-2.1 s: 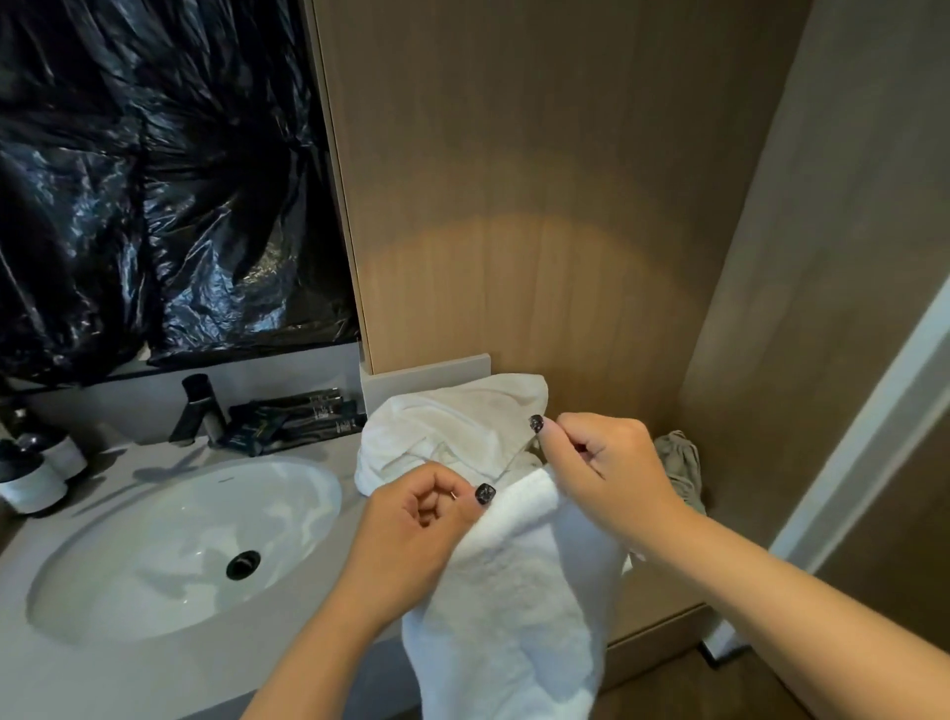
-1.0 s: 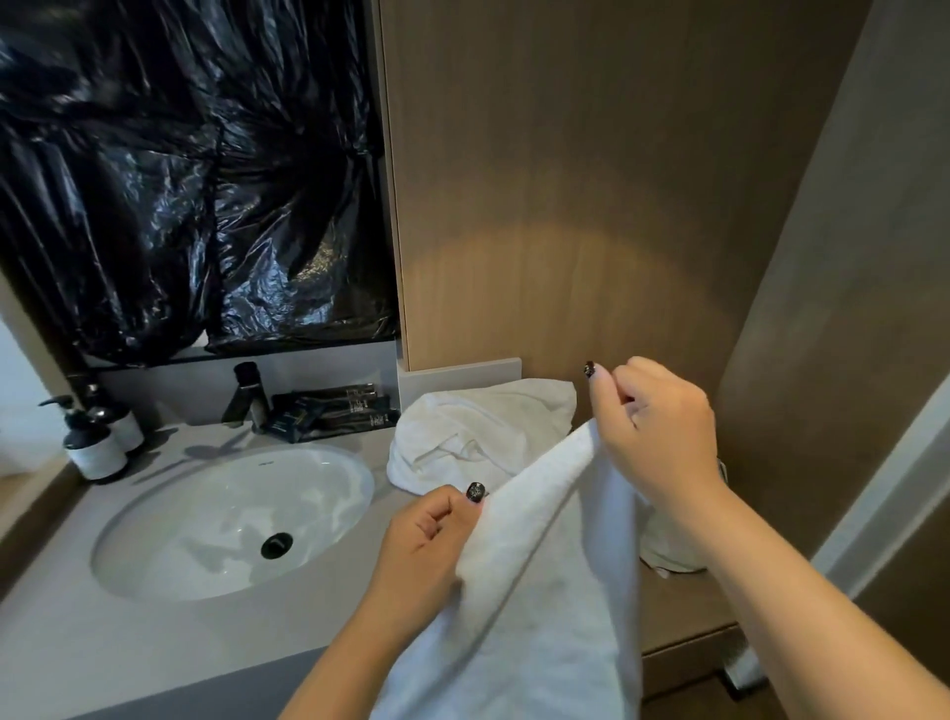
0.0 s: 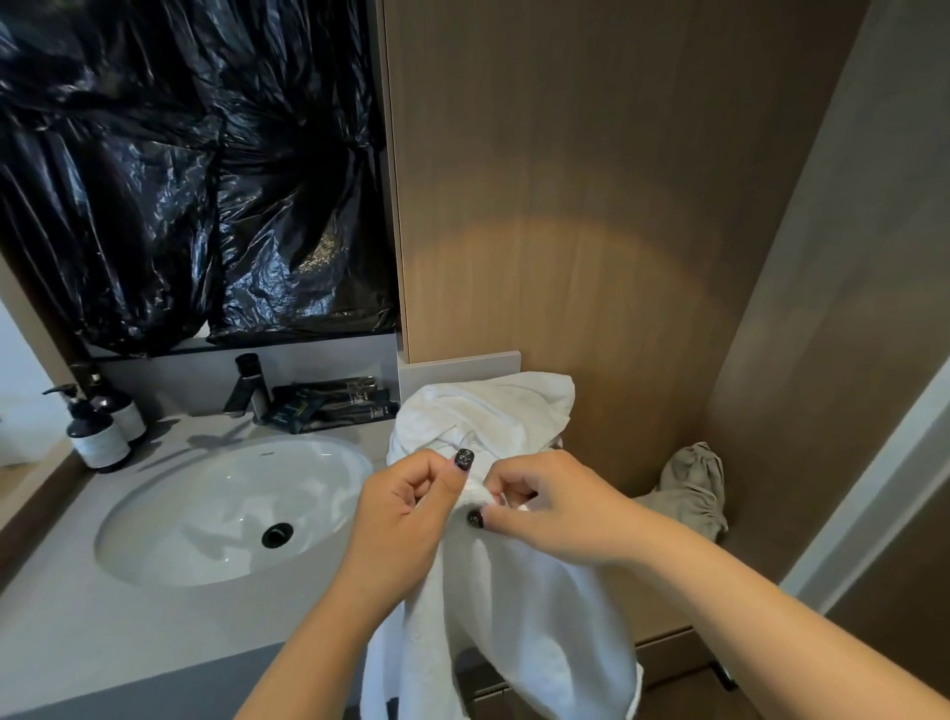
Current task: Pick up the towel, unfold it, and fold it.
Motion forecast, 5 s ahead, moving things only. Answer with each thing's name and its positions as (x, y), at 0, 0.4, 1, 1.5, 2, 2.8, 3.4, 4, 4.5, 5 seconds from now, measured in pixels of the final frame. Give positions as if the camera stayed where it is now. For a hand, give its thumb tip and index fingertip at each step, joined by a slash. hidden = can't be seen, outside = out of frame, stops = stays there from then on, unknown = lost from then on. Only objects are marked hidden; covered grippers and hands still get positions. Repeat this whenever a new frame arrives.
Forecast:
white hand towel: (505, 601) (508, 577) (485, 590) (505, 542) (458, 541) (483, 532) (465, 606) (468, 574) (480, 586) (465, 594)
left hand: (458, 468)/(452, 508) (459, 508)/(463, 511) (465, 499)/(450, 495) (410, 526)/(426, 519) (440, 466)/(466, 465) (376, 491)/(386, 487) (427, 474)/(429, 462) (420, 465)/(429, 449) (441, 470)/(448, 453) (436, 475)/(446, 445)
right hand: (471, 512)/(494, 515) (533, 431)/(550, 449) (496, 475)/(530, 489) (567, 375)/(580, 400) (469, 489)/(455, 436) (545, 427)/(565, 410) (505, 485)/(479, 465) (490, 465)/(500, 485) (499, 467)/(495, 478) (461, 479)/(438, 473)

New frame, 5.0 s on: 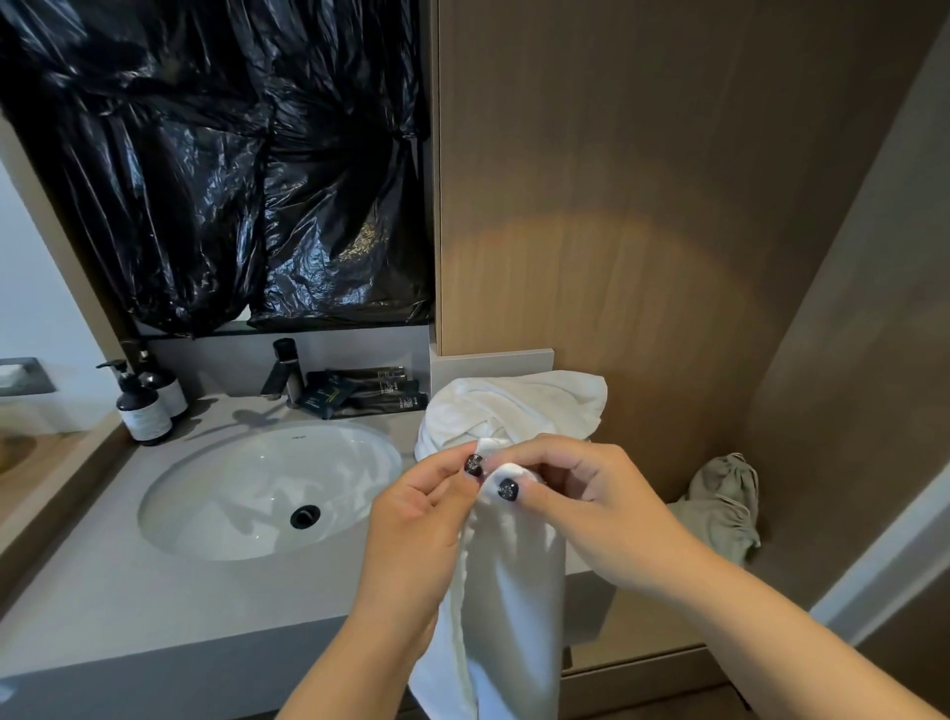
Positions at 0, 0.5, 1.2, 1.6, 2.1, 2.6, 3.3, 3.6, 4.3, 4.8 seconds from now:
white hand towel: (505, 594) (511, 611) (563, 542) (615, 526) (649, 554) (564, 564) (475, 605) (472, 561) (451, 539) (449, 534)
left hand: (476, 471)/(488, 442) (473, 491)/(472, 490) (479, 529)/(507, 505) (541, 537)/(534, 524) (492, 503)/(504, 515) (437, 455)/(452, 468) (351, 531)/(340, 537) (383, 502)/(333, 495) (363, 476)/(354, 461) (425, 525)/(421, 490)
right hand: (504, 477)/(482, 470) (500, 487)/(493, 475) (602, 372)/(595, 366) (676, 331)/(667, 332) (816, 403)/(813, 401) (752, 466)/(754, 466) (630, 511)/(626, 513) (608, 481)/(611, 483) (540, 452)/(545, 440) (464, 521)/(468, 488)

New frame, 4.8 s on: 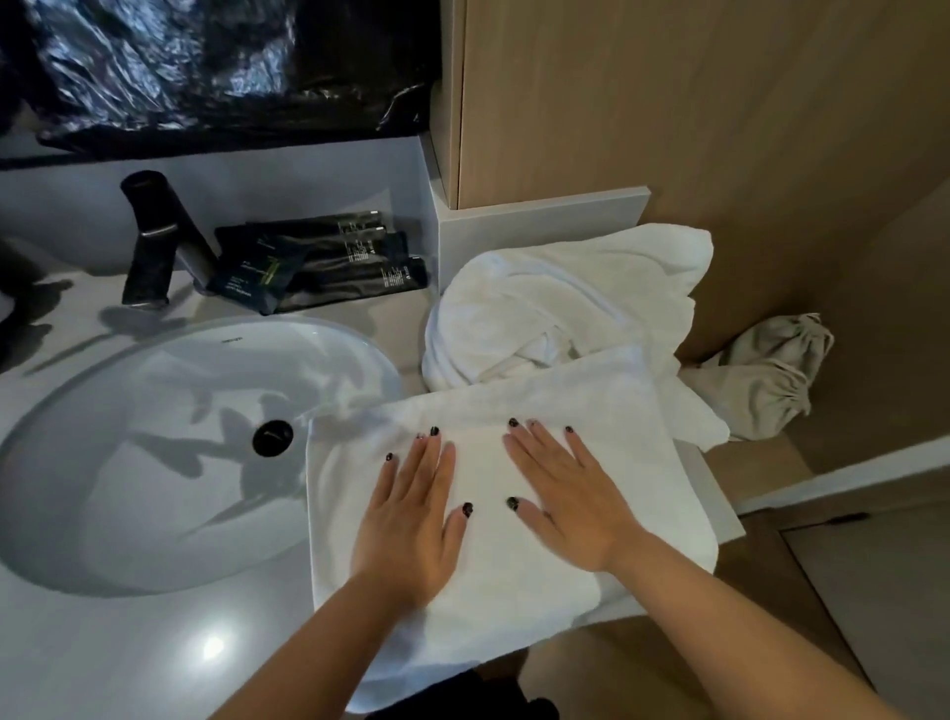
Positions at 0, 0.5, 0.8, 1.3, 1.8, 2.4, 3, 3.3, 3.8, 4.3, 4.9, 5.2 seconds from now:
white hand towel: (497, 520) (500, 513) (510, 522) (528, 557) (516, 546) (519, 563) (536, 608) (542, 620) (578, 648) (581, 593) (518, 509) (501, 505)
left hand: (459, 506)/(442, 443) (467, 571)/(455, 510) (469, 565)/(442, 498) outside (393, 708)/(394, 693) outside outside outside outside/(339, 718) (305, 641)/(321, 648) (319, 470)/(316, 474) (330, 448)/(332, 457)
right hand: (516, 493)/(512, 433) (534, 537)/(529, 481) (595, 522)/(602, 456) (610, 694)/(602, 693) (672, 610)/(698, 572) (700, 637)/(690, 633) (726, 674)/(730, 685) (723, 674)/(722, 673) (803, 653)/(770, 631) (789, 543)/(780, 539) (666, 399)/(659, 408) (652, 403)/(649, 416)

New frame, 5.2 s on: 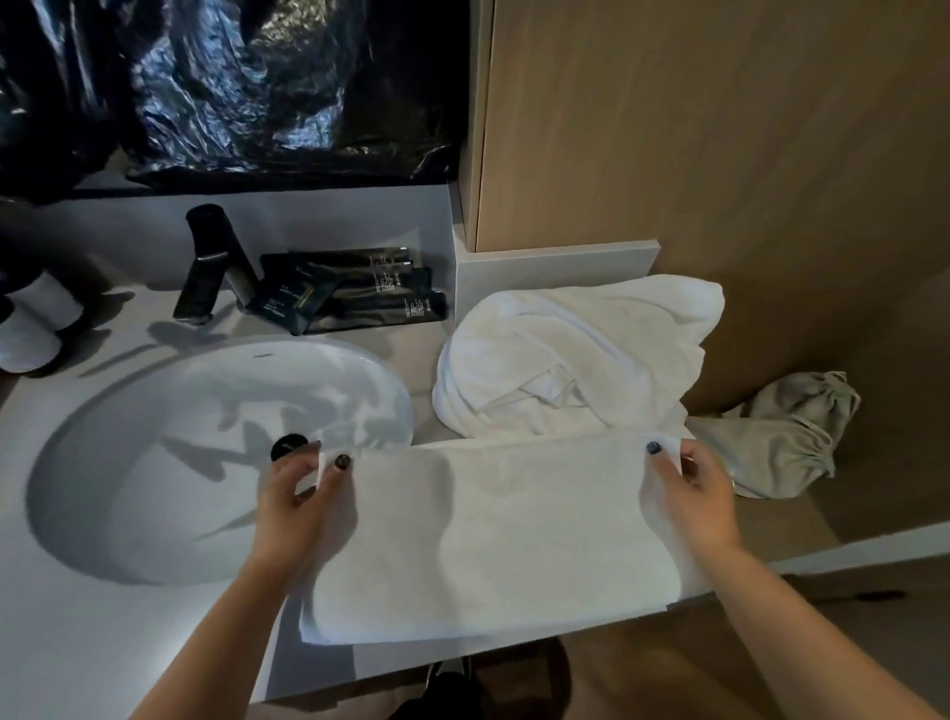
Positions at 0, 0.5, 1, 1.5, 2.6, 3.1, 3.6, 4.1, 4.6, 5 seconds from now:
white hand towel: (493, 534) (494, 539) (513, 556) (524, 543) (522, 539) (531, 551) (528, 584) (519, 571) (510, 557) (501, 540)
left hand: (339, 463)/(339, 472) (344, 460)/(356, 476) (342, 460)/(359, 500) (434, 485)/(420, 439) (495, 573)/(475, 515) (450, 590)/(404, 509) (466, 634)/(405, 564) (421, 685)/(429, 595) (371, 635)/(389, 603) (363, 572)/(348, 583)
right hand: (651, 448)/(649, 460) (654, 450)/(664, 491) (682, 456)/(699, 503) (623, 479)/(617, 426) (519, 571)/(537, 507) (631, 586)/(648, 512) (651, 650)/(623, 567) (666, 621)/(622, 553) (681, 618)/(635, 546) (684, 584)/(651, 557)

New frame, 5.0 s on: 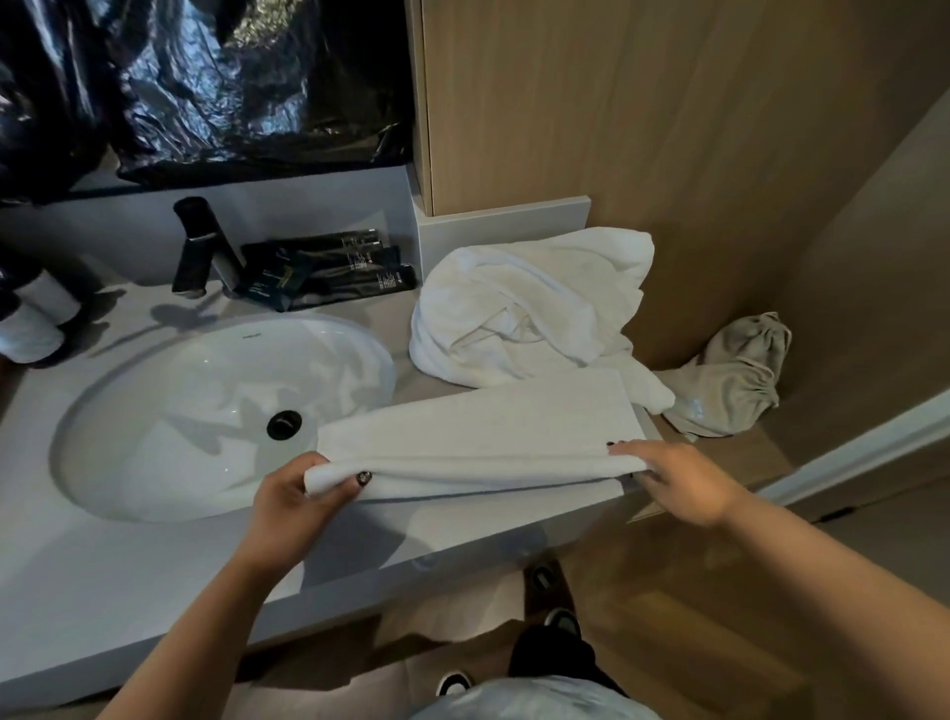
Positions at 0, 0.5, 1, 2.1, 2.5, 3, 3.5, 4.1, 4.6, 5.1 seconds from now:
white hand towel: (475, 442) (492, 445) (488, 452) (491, 455) (485, 459) (488, 459) (487, 459) (484, 452) (488, 455) (472, 502)
left hand: (361, 482)/(349, 490) (353, 443)/(337, 454) (346, 463)/(337, 477) (342, 449)/(325, 470) (433, 441)/(419, 400) (472, 443)/(451, 407) (434, 460)/(399, 433) (427, 441)/(393, 408) (467, 449)/(448, 424) (446, 486)/(438, 453)
right hand: (634, 473)/(606, 455) (624, 419)/(629, 412) (628, 419)/(644, 430) (618, 400)/(644, 427) (616, 394)/(636, 409) (501, 451)/(487, 416) (550, 434)/(569, 387) (546, 417)/(571, 371) (563, 432)/(630, 400) (595, 477)/(634, 473)

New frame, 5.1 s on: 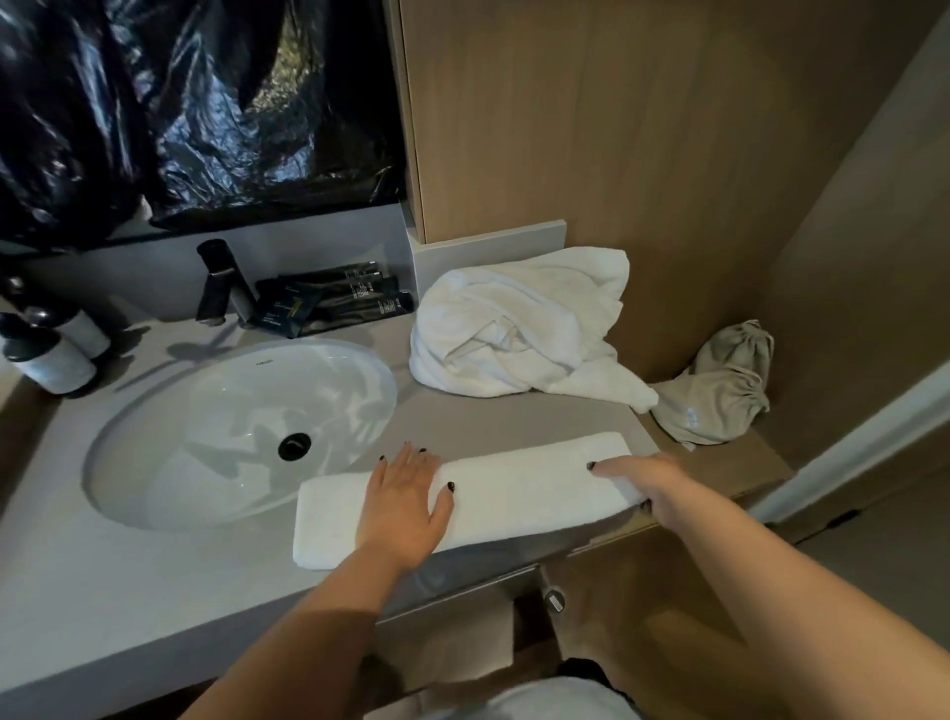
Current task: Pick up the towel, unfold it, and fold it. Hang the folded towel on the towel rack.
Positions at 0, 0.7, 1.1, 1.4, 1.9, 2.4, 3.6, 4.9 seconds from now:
white hand towel: (472, 499) (803, 532) outside outside hidden hidden hidden hidden
left hand: (446, 482)/(438, 455) (749, 466)/(752, 415) outside unknown
right hand: (585, 468)/(623, 466) (863, 466)/(891, 416) outside outside unknown

